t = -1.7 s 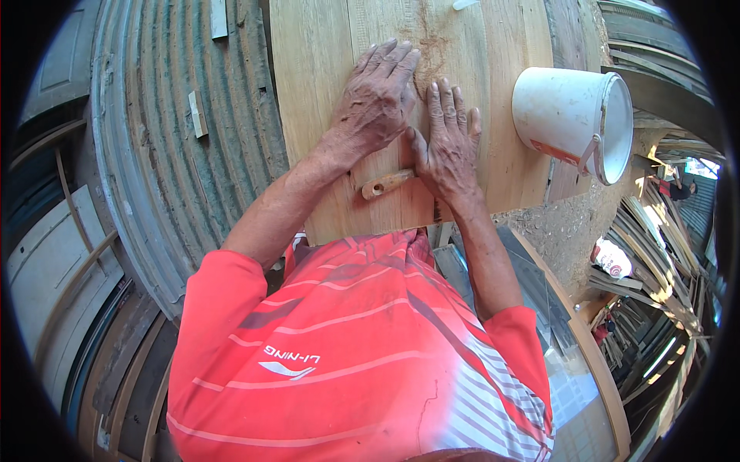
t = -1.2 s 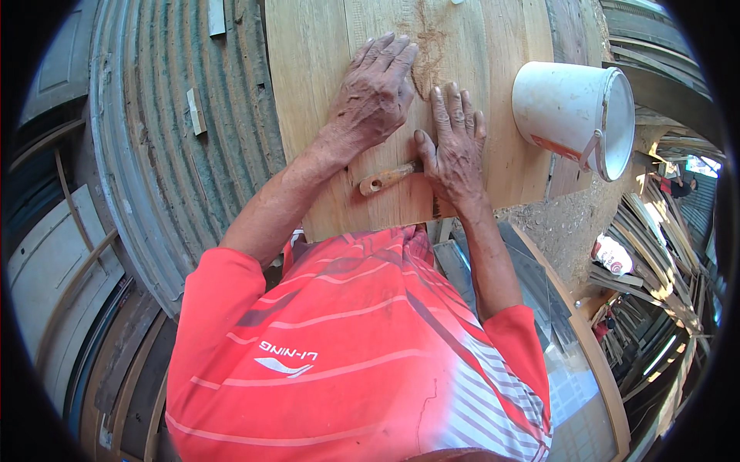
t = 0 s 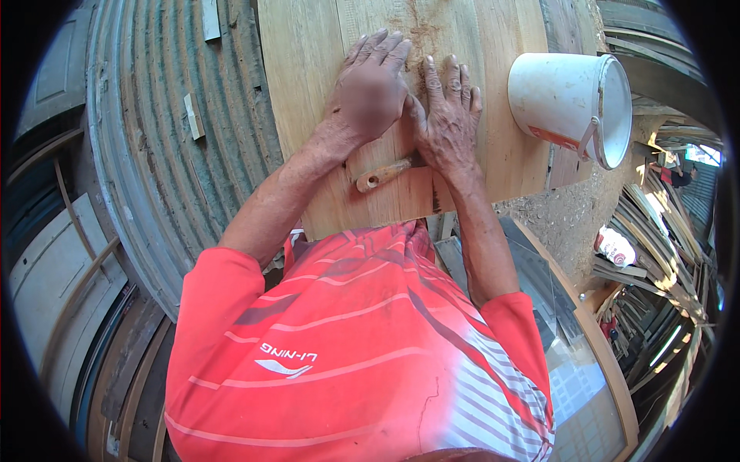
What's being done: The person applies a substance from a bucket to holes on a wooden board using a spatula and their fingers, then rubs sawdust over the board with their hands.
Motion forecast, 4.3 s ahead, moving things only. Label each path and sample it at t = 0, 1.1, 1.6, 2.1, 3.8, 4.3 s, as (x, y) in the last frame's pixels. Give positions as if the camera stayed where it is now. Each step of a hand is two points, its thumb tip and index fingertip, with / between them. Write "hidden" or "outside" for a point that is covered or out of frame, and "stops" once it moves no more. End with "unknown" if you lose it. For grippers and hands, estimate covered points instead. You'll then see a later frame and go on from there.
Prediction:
putty knife with wooden handle: (398, 169) (398, 169) (398, 169) (398, 169) (398, 169) (441, 153)
right hand: (406, 102)/(428, 62) (412, 139)/(432, 94) (403, 128)/(420, 83) (408, 109)/(441, 67) (408, 92)/(435, 60) (413, 187)/(421, 171)

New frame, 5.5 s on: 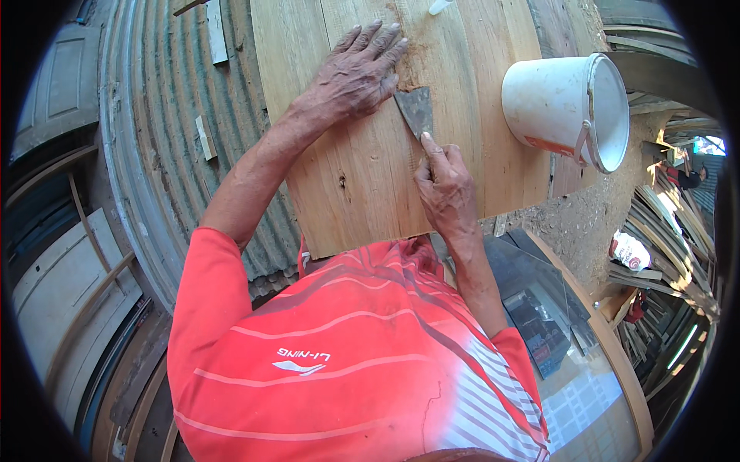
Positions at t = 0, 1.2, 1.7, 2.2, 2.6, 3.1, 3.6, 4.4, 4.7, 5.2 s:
putty knife with wooden handle: (421, 132) (370, 9) outside (467, 98) (458, 100) stops
left hand: (390, 73)/(402, 39) (317, 38)/(314, 9) (326, 40)/(324, 7) (347, 35)/(332, 1) (320, 44)/(308, 15) (322, 36)/(317, 11) (297, 29)/(291, 14) (318, 28)/(307, 3) stops
right hand: (425, 162)/(424, 136) (406, 20)/(396, 8) outside (483, 128)/(484, 108) (369, 81)/(374, 41) (330, 34)/outside (322, 37)/(328, 0) (329, 33)/outside (328, 40)/(323, 3) (325, 29)/outside

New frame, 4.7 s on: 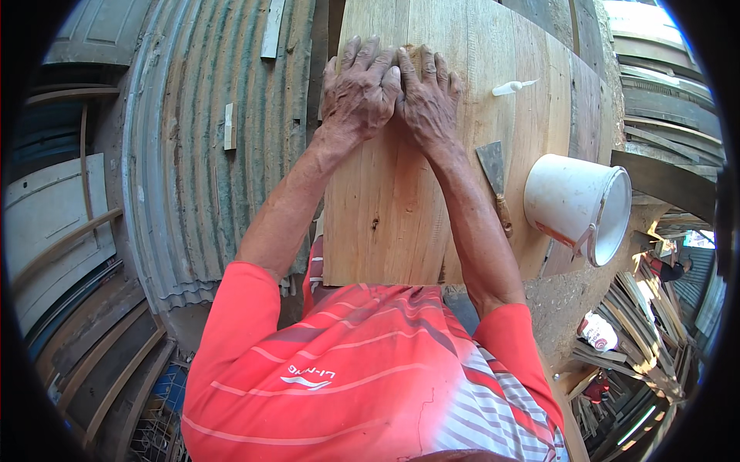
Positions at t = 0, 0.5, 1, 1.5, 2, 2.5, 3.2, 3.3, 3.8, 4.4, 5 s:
left hand: (393, 75)/(388, 48) (395, 74)/(389, 50) (394, 73)/(387, 49) (394, 74)/(389, 51) (397, 76)/(391, 52) (397, 77)/(393, 50) (393, 77)/(389, 51) (393, 79)/(389, 53) (388, 84)/(385, 58) (398, 103)/(396, 69) (374, 94)/(372, 71)
right hand: (393, 87)/(402, 50) (394, 75)/(411, 43) (395, 78)/(411, 46) (389, 102)/(403, 62) (392, 102)/(409, 63) (391, 97)/(407, 59) (399, 92)/(402, 52) (399, 104)/(400, 63) (394, 113)/(409, 71) (397, 112)/(411, 71) (390, 116)/(414, 84)

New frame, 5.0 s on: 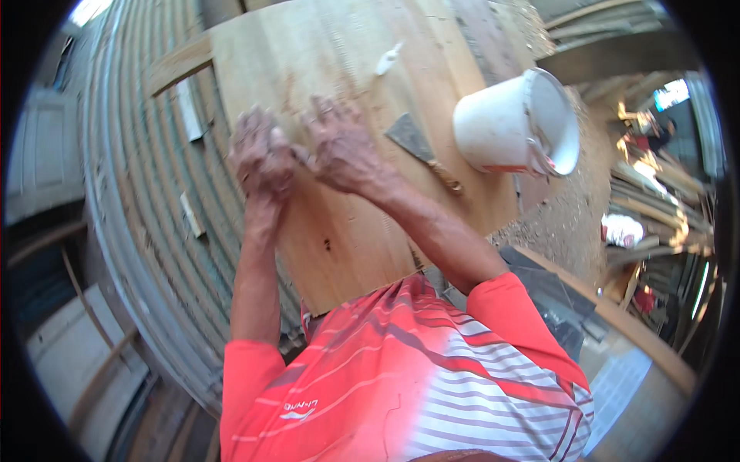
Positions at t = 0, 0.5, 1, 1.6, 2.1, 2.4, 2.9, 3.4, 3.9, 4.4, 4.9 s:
left hand: (279, 132)/(270, 112) (281, 137)/(273, 118) (282, 137)/(272, 119) (277, 136)/(268, 118) (282, 135)/(271, 115) (301, 132)/(292, 110) (304, 132)/(296, 111) (300, 133)/(294, 111) (284, 136)/(285, 114) stops
right hand: (299, 145)/(307, 106) (523, 112)/(521, 109) unknown

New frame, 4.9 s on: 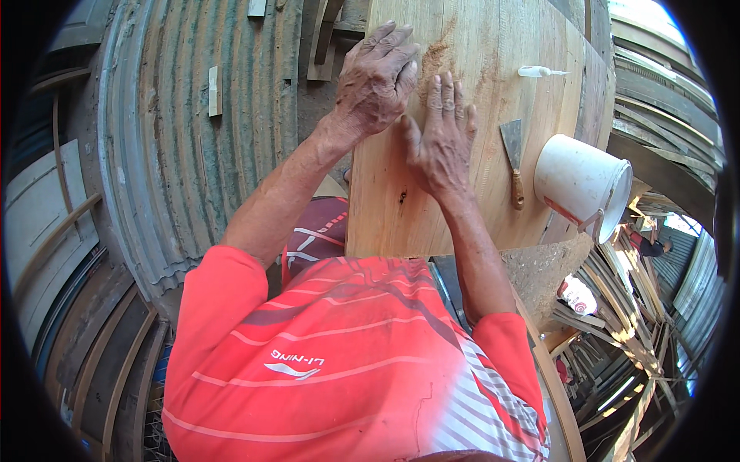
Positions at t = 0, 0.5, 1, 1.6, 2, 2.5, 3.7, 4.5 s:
left hand: (412, 65)/(415, 46) (413, 66)/(415, 46) (415, 68)/(415, 47) (412, 67)/(414, 46) (410, 67)/(412, 47) (417, 79)/(421, 49) (430, 31)/(417, 4) (420, 16)/outside
right hand: (406, 124)/(439, 82) (417, 127)/(445, 85) (411, 145)/(449, 102) (408, 160)/(442, 114) (403, 147)/(424, 98) (421, 131)/(452, 91) (423, 38)/(455, 13) (409, 37)/(439, 7)

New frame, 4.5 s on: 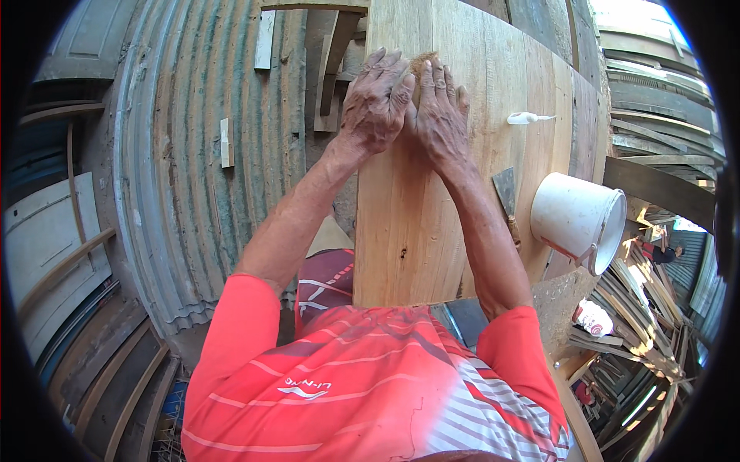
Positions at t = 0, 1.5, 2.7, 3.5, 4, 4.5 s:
right hand: (402, 97)/(428, 63) (412, 67)/(438, 36) (409, 54)/(429, 25) (410, 37)/(434, 13) (407, 59)/(426, 26) (417, 30)/(447, 12)

